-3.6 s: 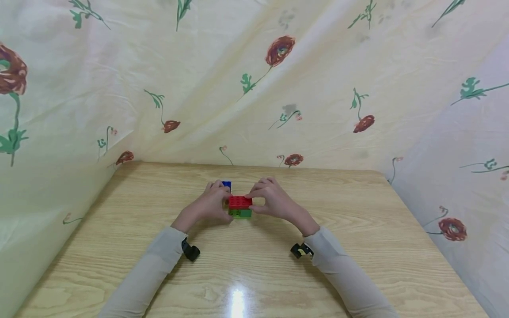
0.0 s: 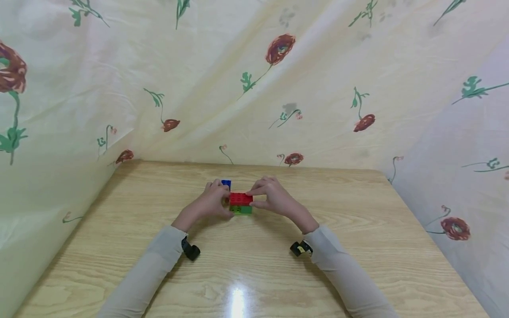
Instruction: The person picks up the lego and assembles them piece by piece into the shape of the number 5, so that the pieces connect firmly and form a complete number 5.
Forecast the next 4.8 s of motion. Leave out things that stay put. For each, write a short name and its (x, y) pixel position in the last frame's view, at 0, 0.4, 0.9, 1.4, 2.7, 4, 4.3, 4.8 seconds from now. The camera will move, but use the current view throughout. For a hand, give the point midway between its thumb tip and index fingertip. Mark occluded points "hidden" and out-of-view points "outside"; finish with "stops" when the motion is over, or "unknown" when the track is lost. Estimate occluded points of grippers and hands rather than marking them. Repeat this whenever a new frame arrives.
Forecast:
left hand: (241, 211) (241, 211) (241, 211) (241, 212) (235, 183) (232, 187) stops

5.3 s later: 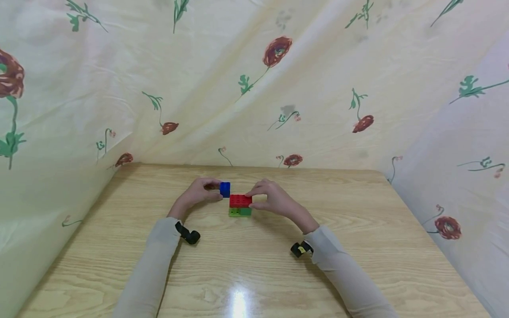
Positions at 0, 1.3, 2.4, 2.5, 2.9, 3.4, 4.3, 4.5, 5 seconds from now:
blue lego brick: (225, 189) (230, 181) (235, 188) (235, 189) (234, 188) (234, 190) stops
left hand: (230, 190) (236, 182) (241, 190) (241, 191) (239, 191) (239, 192) stops

